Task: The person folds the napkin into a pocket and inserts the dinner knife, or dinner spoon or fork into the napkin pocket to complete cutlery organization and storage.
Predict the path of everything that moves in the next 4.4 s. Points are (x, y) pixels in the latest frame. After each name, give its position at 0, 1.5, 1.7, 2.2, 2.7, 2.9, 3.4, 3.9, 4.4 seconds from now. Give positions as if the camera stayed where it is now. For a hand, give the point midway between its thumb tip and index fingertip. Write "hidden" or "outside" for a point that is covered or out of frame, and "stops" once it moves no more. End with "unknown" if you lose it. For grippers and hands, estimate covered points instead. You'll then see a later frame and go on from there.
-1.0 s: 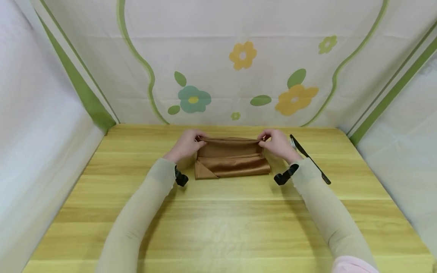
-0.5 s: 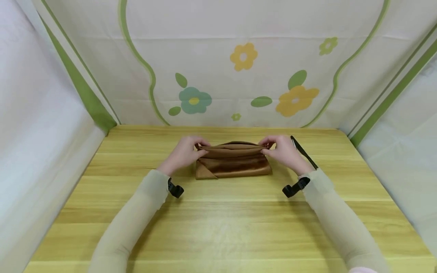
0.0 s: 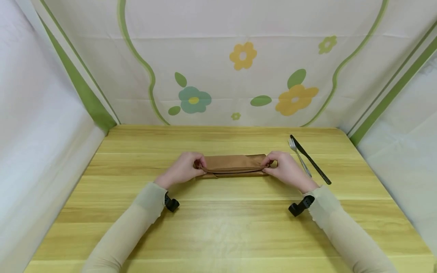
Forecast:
left hand: (205, 172) (207, 160) (206, 166) (205, 172) stops
right hand: (263, 169) (214, 163) (217, 159) (218, 157) (217, 161) (214, 167) (211, 169) (209, 171) unknown

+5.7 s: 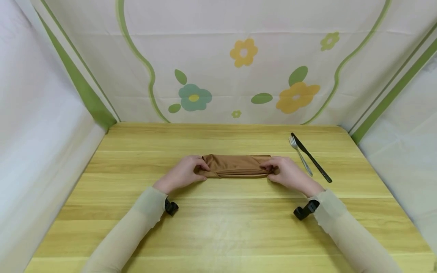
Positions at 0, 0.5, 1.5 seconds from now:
right hand: (265, 174) (267, 176) (253, 164)

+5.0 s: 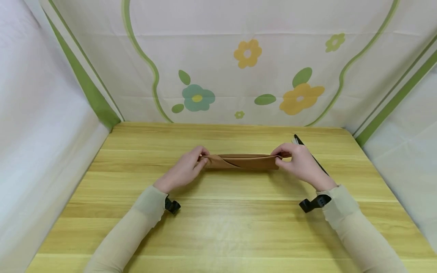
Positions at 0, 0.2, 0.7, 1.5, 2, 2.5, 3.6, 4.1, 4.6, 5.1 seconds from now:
brown satin napkin: (242, 162) (242, 162) (238, 172) (237, 170) (236, 169) (235, 168) stops
left hand: (208, 159) (206, 154) (207, 158) (211, 176) (217, 193) (227, 209) (241, 213) (237, 210) stops
right hand: (275, 159) (275, 154) (266, 161) (264, 151) (262, 160) (249, 155) (257, 144) (300, 145) (308, 153) (302, 155)

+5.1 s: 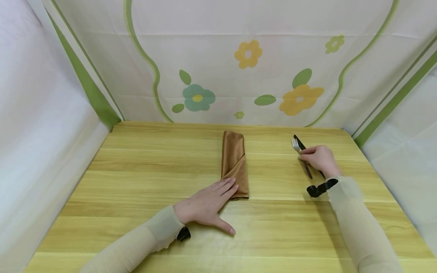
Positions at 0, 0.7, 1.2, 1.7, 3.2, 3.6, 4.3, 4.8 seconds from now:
silver fork: (302, 158) (301, 157) (297, 145) (283, 138) (239, 153) (243, 152) (236, 141) (228, 155)
right hand: (302, 155) (300, 152) (297, 140) (284, 135) (241, 146) (246, 141) (239, 132) (229, 145)

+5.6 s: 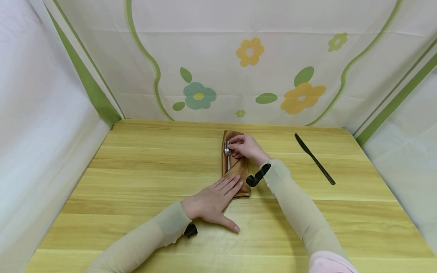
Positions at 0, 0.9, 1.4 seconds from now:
right hand: (229, 145) (235, 138) unknown

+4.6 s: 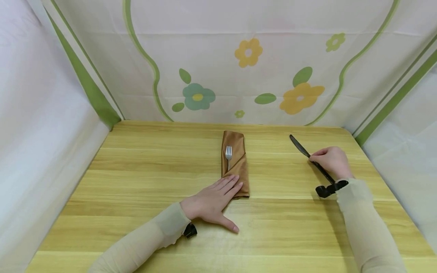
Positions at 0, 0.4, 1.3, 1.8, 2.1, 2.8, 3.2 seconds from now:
black dinner knife: (312, 159) (310, 160) (304, 144) (290, 131) (282, 129) (265, 134) hidden
right hand: (313, 159) (309, 158) (305, 142) (293, 130) (283, 130) (266, 136) unknown

